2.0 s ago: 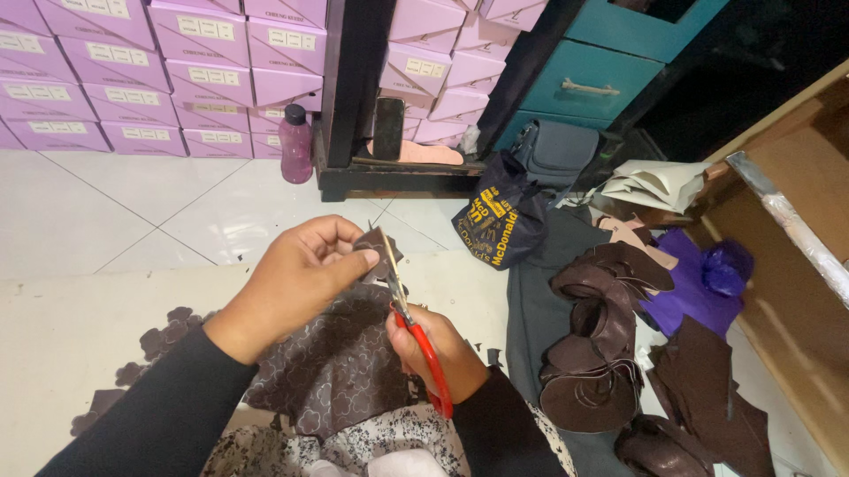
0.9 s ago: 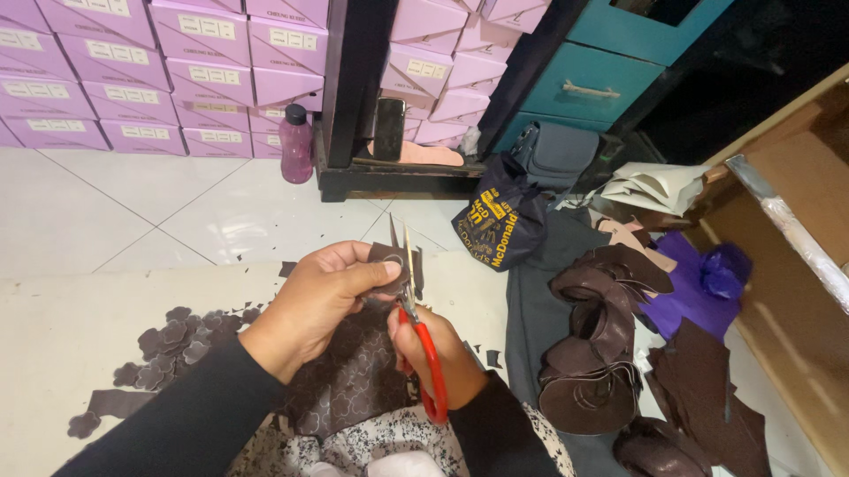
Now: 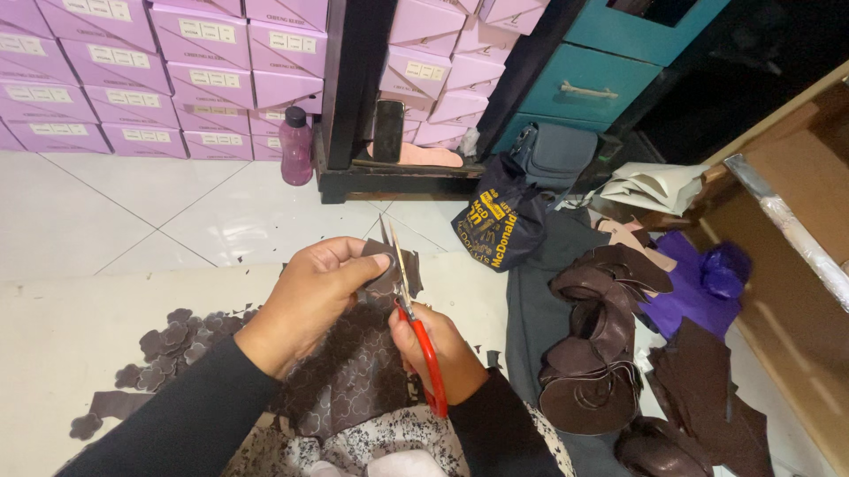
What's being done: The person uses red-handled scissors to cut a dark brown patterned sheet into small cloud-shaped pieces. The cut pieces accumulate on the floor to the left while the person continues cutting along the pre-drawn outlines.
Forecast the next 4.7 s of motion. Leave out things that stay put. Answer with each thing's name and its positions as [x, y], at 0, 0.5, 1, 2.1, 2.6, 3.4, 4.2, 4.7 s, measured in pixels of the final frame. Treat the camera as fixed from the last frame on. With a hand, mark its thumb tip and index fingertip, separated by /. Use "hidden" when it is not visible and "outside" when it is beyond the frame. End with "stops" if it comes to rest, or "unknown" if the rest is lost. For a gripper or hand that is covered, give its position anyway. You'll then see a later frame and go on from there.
brown patterned strip: [395, 268] [392, 269] [389, 268] [380, 278] [385, 258] stops
left hand: [383, 262]/[388, 262] [381, 261]/[390, 261] [381, 259]/[390, 259] [369, 267]/[373, 270] [382, 257]/[388, 261] [372, 261]/[377, 265] [379, 259]/[387, 266] [375, 260]/[375, 272]

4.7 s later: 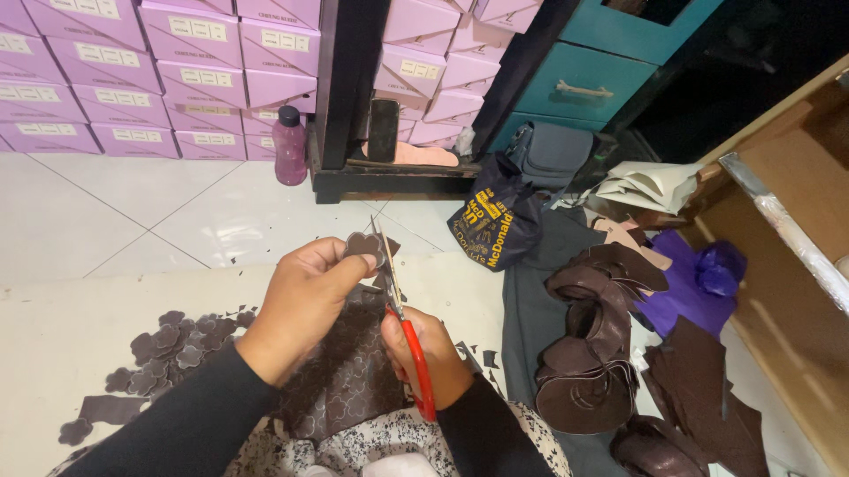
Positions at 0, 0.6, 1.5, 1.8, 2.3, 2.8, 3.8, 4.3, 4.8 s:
brown patterned strip: [378, 258] [368, 266] [373, 261] [372, 261] [382, 269] [387, 268] stops
right hand: [387, 317]/[393, 349] [385, 328]/[397, 356] [387, 327]/[388, 349] [387, 325]/[391, 352] [386, 335]/[386, 349] [391, 323]/[389, 344] [391, 325]/[386, 344] [394, 328]/[390, 350] [392, 319]/[395, 348]

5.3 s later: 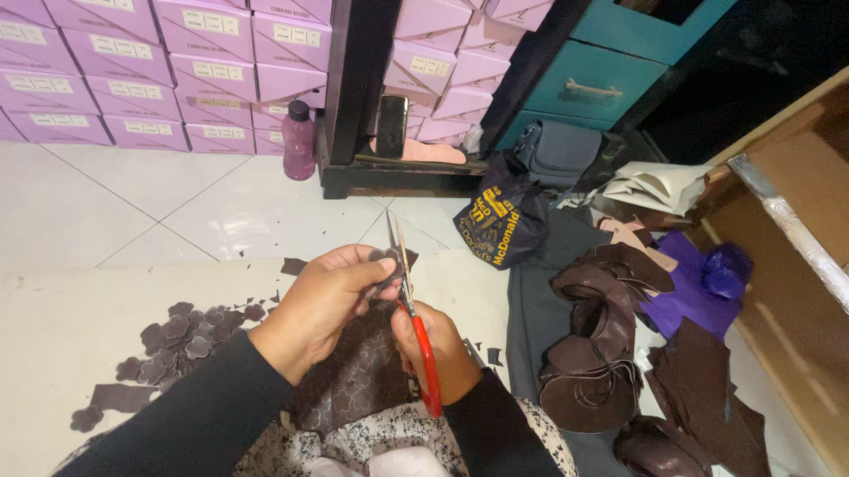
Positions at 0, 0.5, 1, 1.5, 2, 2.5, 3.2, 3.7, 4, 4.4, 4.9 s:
red-handled scissors: [413, 313] [414, 313] [412, 314] [416, 314] [412, 316] [413, 318] [414, 323] [448, 293] [461, 280] [461, 268] [436, 266]
brown patterned strip: [402, 265] [401, 261] [397, 262] [405, 266] [396, 272] [393, 274] [388, 278] [412, 293] [410, 304] [405, 287] [382, 265]
small brown cloud-shaped piece: hidden hidden hidden hidden hidden hidden [356, 262] [378, 288] [338, 246] hidden hidden
left hand: [388, 263]/[391, 269] [382, 257]/[385, 266] [379, 254]/[384, 259] [389, 258]/[396, 262] [383, 263]/[387, 268] [379, 261]/[382, 267] [368, 268]/[366, 272] [393, 271]/[397, 275] [331, 248]/[335, 251] [261, 253]/[239, 265] [381, 274]/[369, 281]
right hand: [398, 312]/[400, 340] [402, 318]/[400, 343] [396, 317]/[404, 344] [402, 315]/[397, 335] [397, 325]/[397, 338] [397, 319]/[409, 345] [400, 329]/[411, 355] [401, 314]/[409, 297] [420, 304]/[437, 303] [420, 293]/[435, 289] [390, 289]/[408, 285]

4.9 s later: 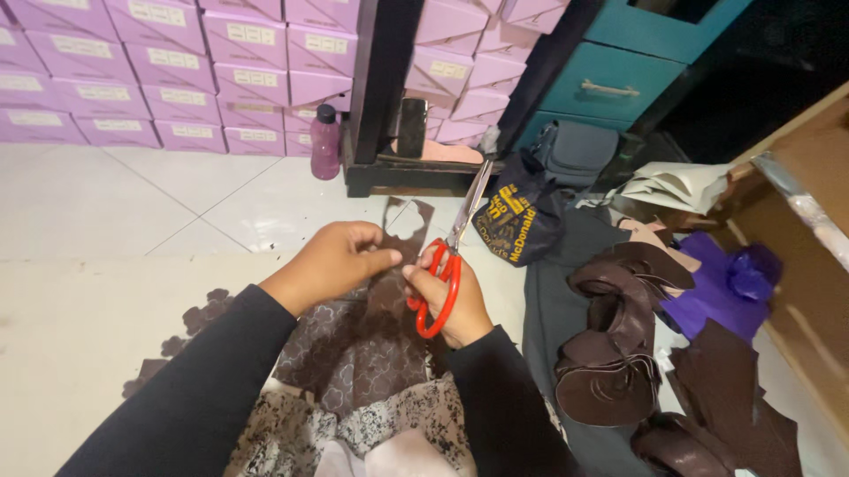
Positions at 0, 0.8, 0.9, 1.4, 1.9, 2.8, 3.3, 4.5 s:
red-handled scissors: [451, 250] [453, 233] [454, 231] [456, 250] [440, 261] [419, 280] [426, 278] [408, 277]
brown patterned strip: [401, 249] [361, 226] [368, 227] [398, 265] [346, 224] [381, 194] [394, 192] [368, 199]
left hand: [399, 257]/[388, 265] [351, 227]/[358, 223] [355, 229]/[362, 225] [379, 277]/[379, 234] [347, 238]/[354, 222] [385, 212]/[382, 199] [395, 219]/[394, 208] [372, 213]/[370, 201]
right hand: [407, 271]/[424, 268] [406, 245]/[427, 252] [408, 243]/[431, 247] [421, 266]/[438, 261] [407, 272]/[420, 275] [399, 284]/[389, 290] [410, 277]/[402, 289] [390, 276]/[391, 297]

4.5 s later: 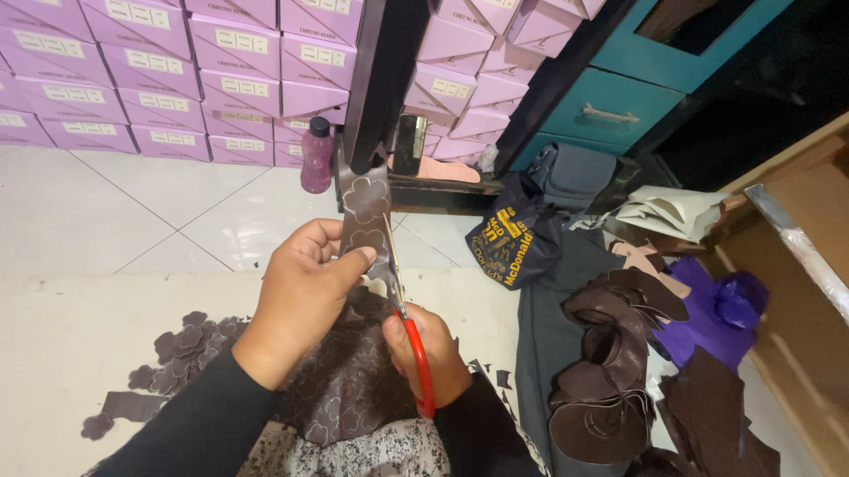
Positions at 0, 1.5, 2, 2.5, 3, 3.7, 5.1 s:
brown patterned strip: [366, 236] [359, 253] [369, 257] [371, 255] [369, 255] [366, 253] [358, 263]
left hand: [370, 252]/[368, 237] [363, 268]/[345, 240] [372, 274]/[365, 265] [377, 266]/[372, 260] [376, 260]/[371, 257] [371, 260]/[366, 255] [363, 270]/[353, 244]
right hand: [388, 318]/[386, 338] [381, 335]/[388, 348] [383, 333]/[382, 343] [394, 325]/[387, 338] [389, 319]/[385, 337] [390, 322]/[398, 345] [385, 329]/[391, 352]

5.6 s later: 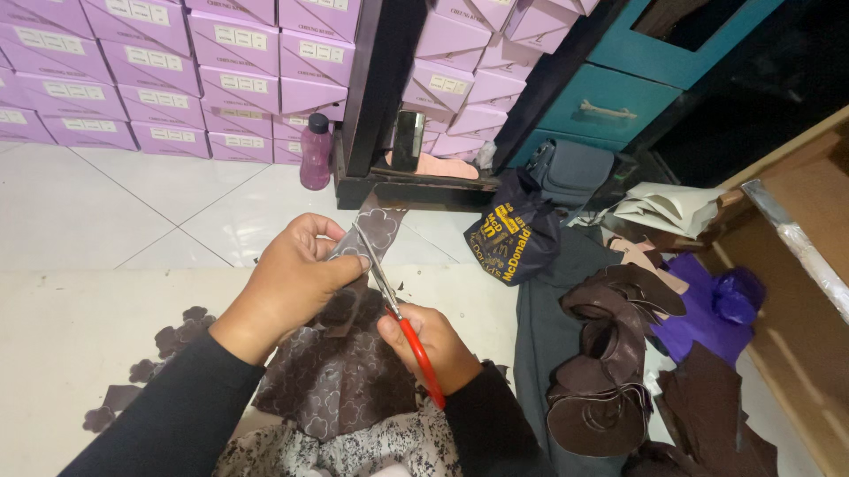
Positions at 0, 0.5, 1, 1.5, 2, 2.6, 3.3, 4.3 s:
red-handled scissors: [401, 318] [400, 324] [414, 297] [406, 305] [402, 308] stops
brown patterned strip: [357, 254] [363, 259] [391, 234] [384, 235] [373, 240] [369, 239] [368, 240] [372, 251]
left hand: [362, 260]/[348, 240] [361, 276]/[340, 254] [355, 247]/[325, 230] [383, 253]/[385, 256] [375, 251]/[358, 271] [367, 248]/[361, 264] [362, 247]/[364, 255] [375, 255]/[368, 254]
right hand: [383, 321]/[393, 345] [383, 333]/[390, 349] [399, 297]/[390, 312] [389, 304]/[386, 324] [385, 306]/[382, 329] [387, 313]/[389, 336] [384, 314]/[390, 340] [385, 318]/[381, 333]

